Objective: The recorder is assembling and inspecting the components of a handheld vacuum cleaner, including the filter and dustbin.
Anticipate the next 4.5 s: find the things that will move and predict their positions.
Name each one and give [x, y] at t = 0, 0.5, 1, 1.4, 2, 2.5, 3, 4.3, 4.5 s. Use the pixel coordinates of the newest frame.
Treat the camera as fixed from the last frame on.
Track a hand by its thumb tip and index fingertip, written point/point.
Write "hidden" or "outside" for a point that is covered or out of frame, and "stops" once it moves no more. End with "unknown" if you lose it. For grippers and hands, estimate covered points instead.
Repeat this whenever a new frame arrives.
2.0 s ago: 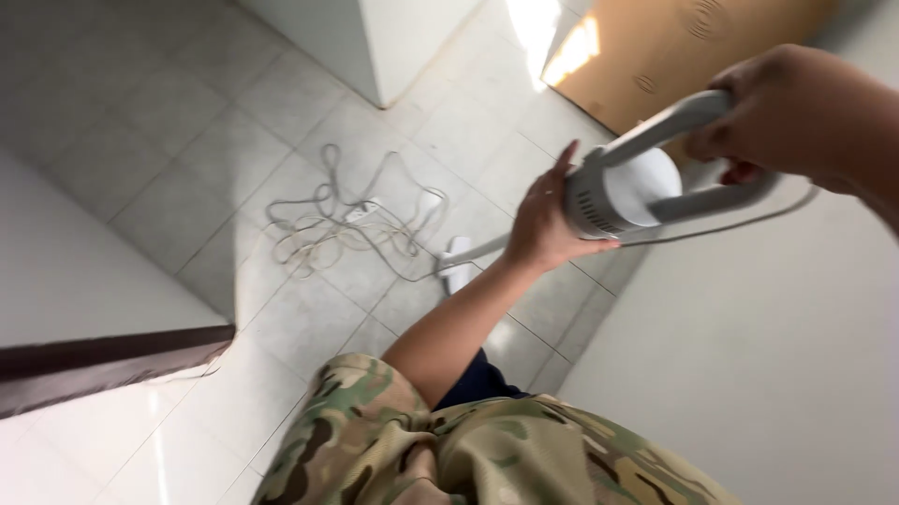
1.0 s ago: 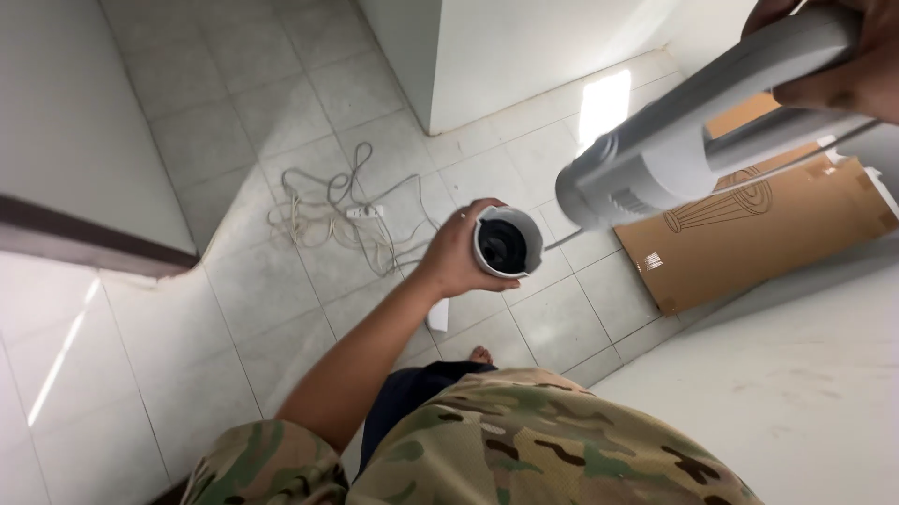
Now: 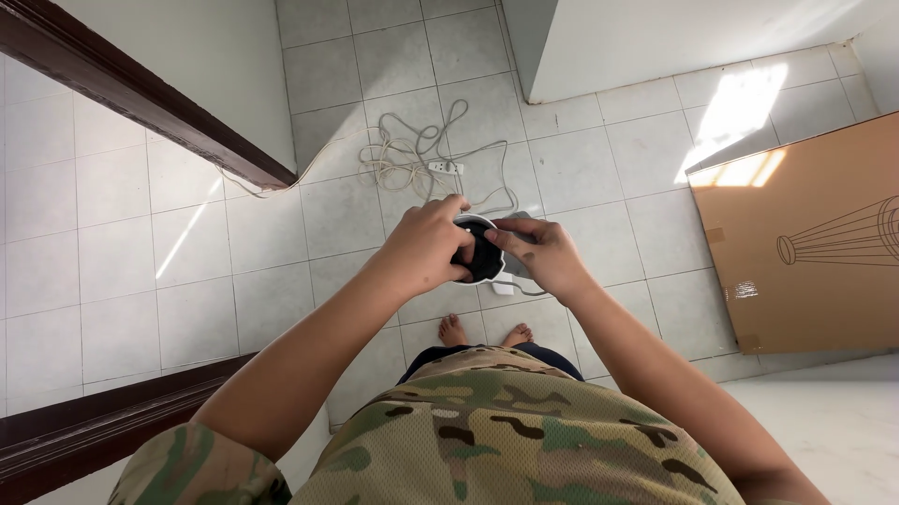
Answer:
grey vacuum motor unit with handle: [517, 238] [481, 256] [493, 234] [506, 249] [523, 201] [541, 230] [546, 234] hidden hidden
white vacuum dustbin with wand: [476, 251] [440, 255] [448, 237] [463, 241] [471, 248] [481, 238] [486, 245] [495, 246] [492, 254]
black pleated cone filter: [479, 252] [444, 254] [438, 230] [453, 231] [479, 225] [528, 191] [542, 205] [508, 192] [505, 201]
left hand: [465, 269]/[463, 255] [426, 268]/[424, 263] [419, 250]/[421, 244] [437, 250]/[439, 242] [465, 235]/[466, 227] [478, 289]/[462, 182] [483, 291]/[467, 208] [499, 254]/[513, 232] [493, 259]/[508, 236]
right hand: [491, 235]/[497, 230] [453, 237]/[458, 230] [469, 219]/[474, 216] [487, 221]/[487, 221] [506, 265]/[499, 199] [547, 204]/[542, 194] [560, 197]/[559, 196] [499, 220]/[512, 202] [496, 227]/[507, 202]

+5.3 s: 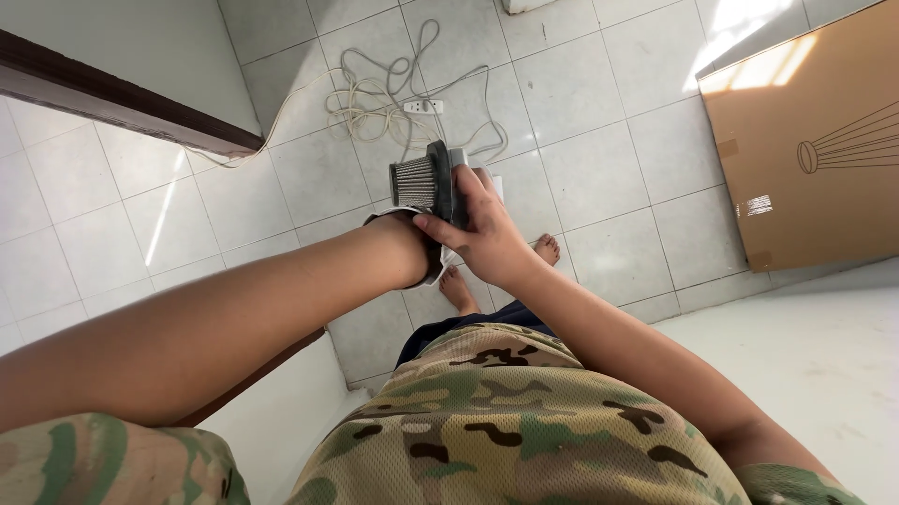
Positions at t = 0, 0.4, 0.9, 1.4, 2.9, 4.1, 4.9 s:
grey vacuum motor unit with handle: [458, 163] [467, 172] hidden hidden hidden [522, 164] [510, 158]
white vacuum dustbin with wand: [428, 252] [436, 259] [445, 241] [456, 237] [517, 230] [500, 228] [496, 225]
black pleated cone filter: [426, 184] [435, 192] [454, 175] [475, 169] [536, 159] [444, 173] [442, 196]
left hand: [454, 278]/[468, 247] [451, 318]/[438, 263] [405, 286]/[400, 286] [410, 289]/[426, 286] [501, 204]/[480, 158] [432, 210]/[419, 154] [417, 227]/[421, 170]
right hand: [422, 223]/[445, 186] [427, 232]/[448, 194] [450, 212]/[464, 188] [472, 206]/[485, 181] [539, 197]/[544, 152] [517, 198]/[521, 143] [499, 189]/[494, 141]

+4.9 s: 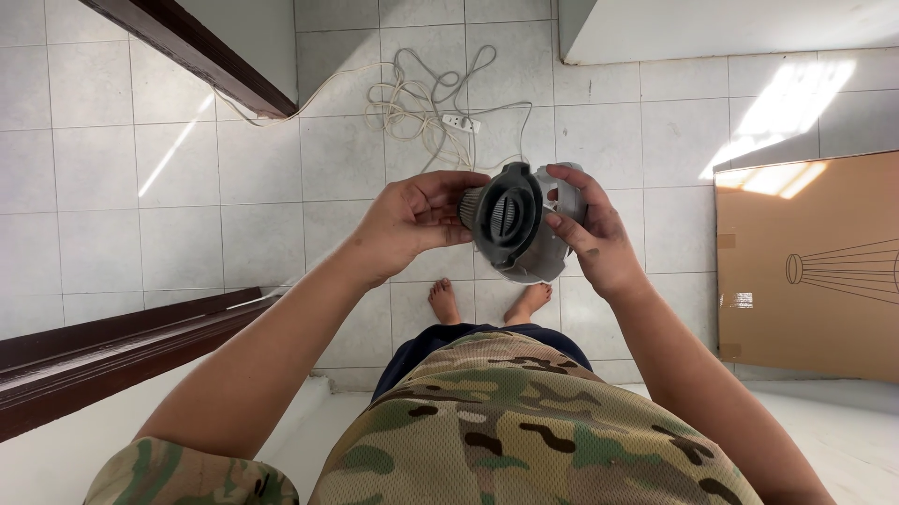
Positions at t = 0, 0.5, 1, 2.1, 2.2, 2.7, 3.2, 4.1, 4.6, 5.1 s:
grey vacuum motor unit with handle: [565, 195] [570, 197] [568, 199] [571, 195] [571, 194] [564, 199] [564, 195] [841, 122] [793, 109] [743, 96]
white vacuum dustbin with wand: [534, 252] [537, 251] [538, 261] [537, 253] [538, 253] [537, 249] [541, 245] [539, 209] [541, 207] [541, 198]
black pleated cone filter: [500, 213] [497, 215] [517, 239] [531, 245] [531, 245] [529, 247] [537, 246] [580, 198] [594, 192] [594, 178]
left hand: [469, 235]/[485, 183] [467, 239]/[480, 187] [491, 262]/[504, 210] [553, 269]/[516, 232] [554, 267]/[517, 229] [558, 263]/[513, 228] [570, 264]/[516, 231] [610, 227]/[568, 170] [624, 219]/[578, 164] [623, 205]/[575, 151]
right hand: [547, 221]/[552, 175] [550, 221]/[558, 184] [556, 221]/[559, 192] [555, 215]/[541, 196] [554, 214]/[540, 197] [557, 214]/[531, 210] [562, 211]/[535, 208] outside unknown

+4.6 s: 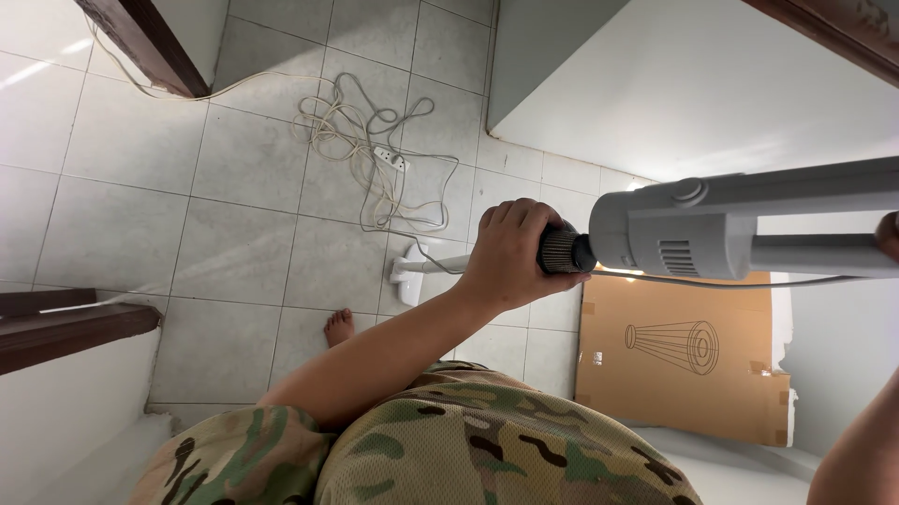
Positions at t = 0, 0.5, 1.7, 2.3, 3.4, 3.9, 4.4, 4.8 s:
grey vacuum motor unit with handle: [689, 220] [665, 204] [570, 253] [571, 249] [548, 257] [539, 250] [545, 257] [560, 272]
white vacuum dustbin with wand: [517, 255] [518, 247] [534, 262] [523, 271] [497, 294] [489, 290] [495, 297] [514, 328]
black pleated cone filter: [565, 251] [566, 239] [550, 210] [539, 223] [516, 236] [507, 230] [511, 237] [523, 268]
left hand: [585, 277]/[556, 225] [585, 267]/[556, 215] [547, 323]/[512, 282] [535, 317]/[510, 295] unknown

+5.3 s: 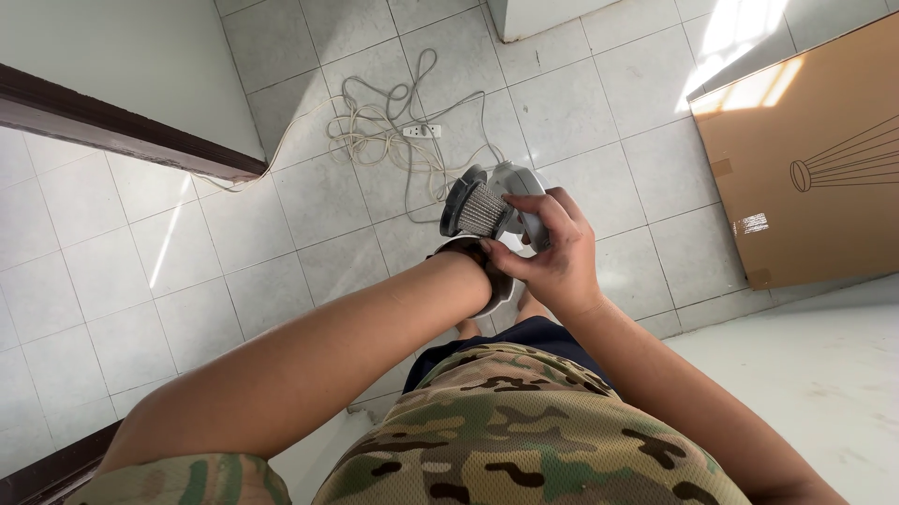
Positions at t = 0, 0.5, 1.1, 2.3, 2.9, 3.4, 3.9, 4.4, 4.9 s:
grey vacuum motor unit with handle: [523, 203] [510, 195] [500, 190] [503, 182] [509, 181] [509, 185] [524, 190] [529, 193] [518, 196]
white vacuum dustbin with wand: [486, 275] [473, 264] [465, 262] [470, 252] [470, 237] [468, 241] [467, 248] [475, 252] [483, 253]
black pleated cone filter: [475, 206] [458, 192] [450, 189] [456, 180] [458, 170] [459, 171] [478, 179] [485, 180] [447, 220]
right hand: [487, 246]/[509, 199] [473, 234]/[495, 186] [466, 229]/[485, 183] [467, 220]/[489, 174] [471, 211]/[495, 167] [471, 212]/[498, 170] [489, 218]/[512, 178] [499, 222]/[518, 180] [501, 217]/[503, 188]

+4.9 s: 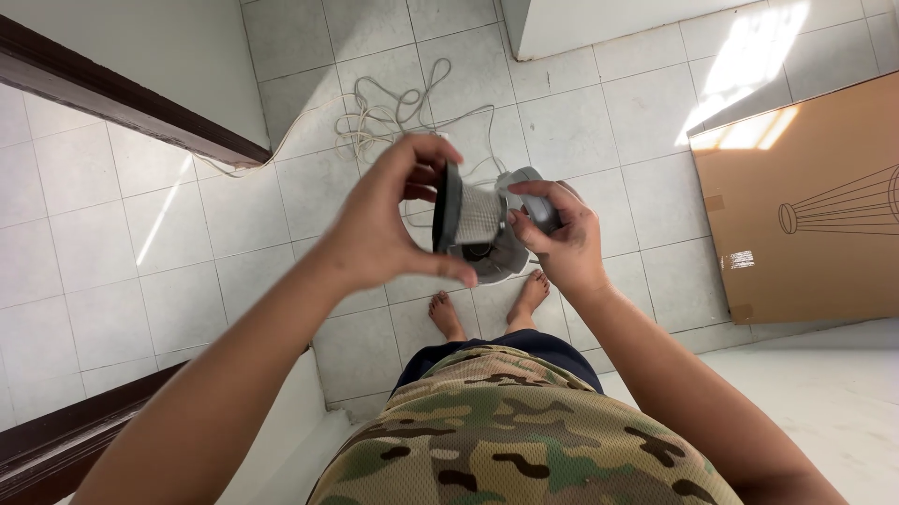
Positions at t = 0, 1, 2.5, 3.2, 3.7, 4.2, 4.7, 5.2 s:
grey vacuum motor unit with handle: [531, 201] [522, 201] [545, 218] [588, 180] [611, 222] [596, 201] [633, 141] [627, 140]
white vacuum dustbin with wand: [492, 252] [483, 257] [499, 253] [526, 231] [579, 265] [578, 244] [594, 218] [589, 204]
black pleated cone filter: [468, 212] [483, 252] [500, 246] [552, 211] [575, 190] [564, 170] [596, 196] [596, 174]
left hand: [476, 277]/[459, 160] [458, 278]/[472, 254] [498, 250]/[492, 237] [511, 264]/[502, 248] [544, 303]/[532, 297] [557, 295]/[533, 280] [572, 251]/[559, 233] [578, 248]/[577, 235]
right hand: [512, 219]/[518, 191] [503, 221]/[507, 204] [519, 245]/[522, 224] [581, 198]/[569, 193] [605, 173]/[582, 183] [599, 158]/[576, 166] [623, 169]/[622, 184] [616, 159]/[619, 177]

